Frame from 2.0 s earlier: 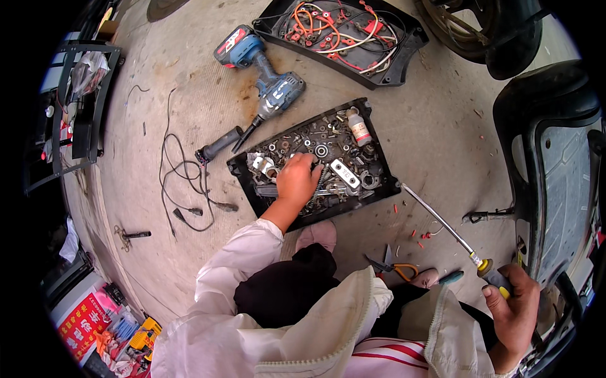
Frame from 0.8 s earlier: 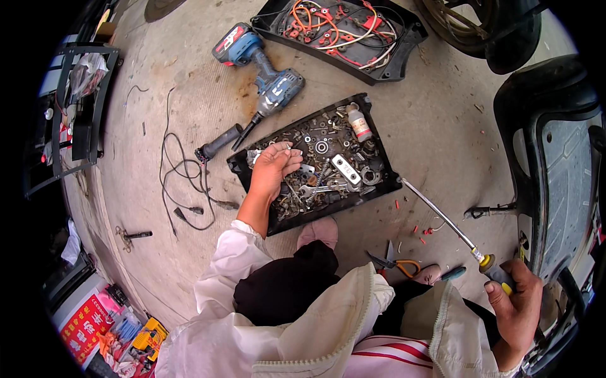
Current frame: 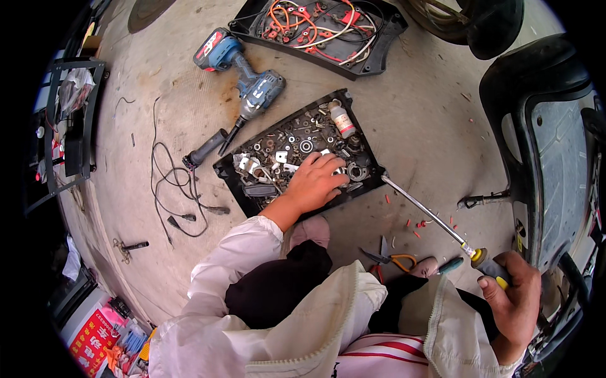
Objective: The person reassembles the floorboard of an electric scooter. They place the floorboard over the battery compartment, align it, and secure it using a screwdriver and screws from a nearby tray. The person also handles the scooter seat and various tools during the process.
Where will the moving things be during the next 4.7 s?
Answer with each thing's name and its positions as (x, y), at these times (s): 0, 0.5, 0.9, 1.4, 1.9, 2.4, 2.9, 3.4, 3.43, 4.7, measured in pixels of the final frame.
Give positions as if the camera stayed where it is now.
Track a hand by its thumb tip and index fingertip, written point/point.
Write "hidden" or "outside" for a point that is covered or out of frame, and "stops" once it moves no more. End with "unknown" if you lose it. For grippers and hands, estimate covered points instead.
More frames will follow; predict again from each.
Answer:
silver open-end wrench: (305, 161) (299, 145) (295, 145) (291, 145) (294, 154) stops
shiny rectangular metal plate with holes: (332, 163) (317, 145) (280, 136) stops
left hand: (334, 192)/(344, 180) (295, 152)/(301, 136) (318, 176)/(327, 166) (322, 175)/(336, 166) (318, 187)/(320, 179) (311, 182)/(314, 177) (301, 182)/(302, 171) (281, 202)/(276, 200) (278, 200)/(272, 199) (296, 201)/(301, 190)
right hand: (478, 282)/(500, 273) (483, 286)/(503, 278) (479, 285)/(501, 278) (475, 284)/(498, 275) (474, 285)/(496, 275) (475, 291)/(498, 280) (475, 291)/(498, 281) (479, 295)/(501, 278) (479, 295)/(501, 278) (472, 292)/(496, 277)

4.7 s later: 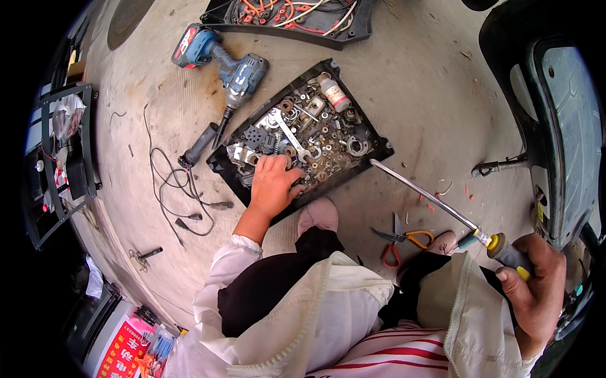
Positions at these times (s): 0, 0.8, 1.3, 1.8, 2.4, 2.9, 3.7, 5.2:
long screwdriver with grey and yellow handle: (464, 221) (461, 226) (459, 225) (459, 224) (458, 228) (460, 229) (452, 236) (452, 232)
left hand: (298, 186)/(301, 174) (284, 163)/(281, 157) (289, 166)/(293, 150) (306, 175)/(307, 170) (307, 177)/(308, 170) (285, 173)/(284, 168) (282, 188)/(287, 176) (278, 195)/(285, 187)
right hand: (494, 276)/(520, 255) (492, 285)/(519, 261) (492, 282)/(519, 256) (490, 278)/(519, 258) (488, 281)/(518, 261) (490, 282)/(519, 263) (484, 290)/(513, 267) (485, 287)/(514, 263)

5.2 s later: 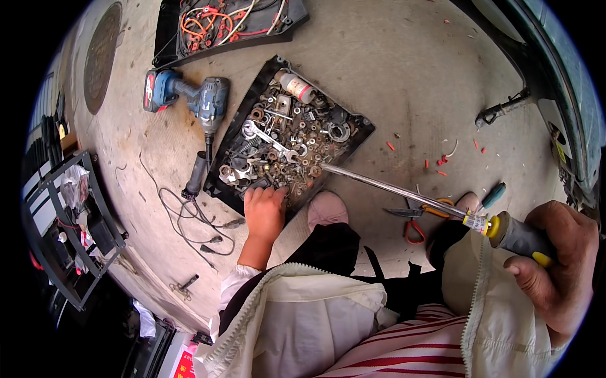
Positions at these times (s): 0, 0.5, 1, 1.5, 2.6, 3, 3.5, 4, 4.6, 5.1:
long screwdriver with grey and yellow handle: (450, 210) (449, 216) (453, 215) (453, 216) (465, 196) (462, 199) (431, 200) (488, 189) (590, 150) hidden
small metal screw: hidden hidden hidden (272, 162) (290, 191) (286, 181) (279, 152) (318, 112) (450, 21) outside
left hand: (281, 201)/(285, 191) (285, 201)/(283, 197) (288, 199)/(288, 196) (261, 163)/(269, 153) (291, 197)/(288, 193) (279, 182)/(284, 182) (265, 157)/(276, 143) (287, 119)/(311, 98) (433, 6)/(441, 15) unknown
right hand: (497, 276)/(537, 232) (500, 269)/(530, 241) (500, 285)/(541, 238) (497, 276)/(535, 242) (511, 250)/(537, 230) (502, 256)/(533, 232) (493, 273)/(514, 225) (532, 263)/(550, 223) unknown

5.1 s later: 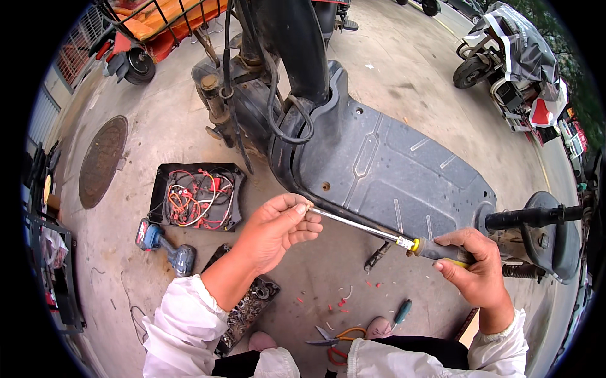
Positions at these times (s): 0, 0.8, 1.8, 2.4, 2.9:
long screwdriver with grey and yellow handle: (394, 238) (372, 167) (339, 162) (328, 155) (343, 166)
small metal screw: (309, 206) (322, 187) (306, 189) (284, 191) (293, 194)
left hand: (300, 206)/(308, 205) (321, 202)/(328, 183) (314, 225)/(331, 198) (301, 228)/(329, 197) (309, 229)/(335, 195)
right hand: (436, 268)/(442, 244) (435, 172)/(404, 144) (376, 148)/(365, 123) (365, 145)/(356, 112) (380, 150)/(394, 125)

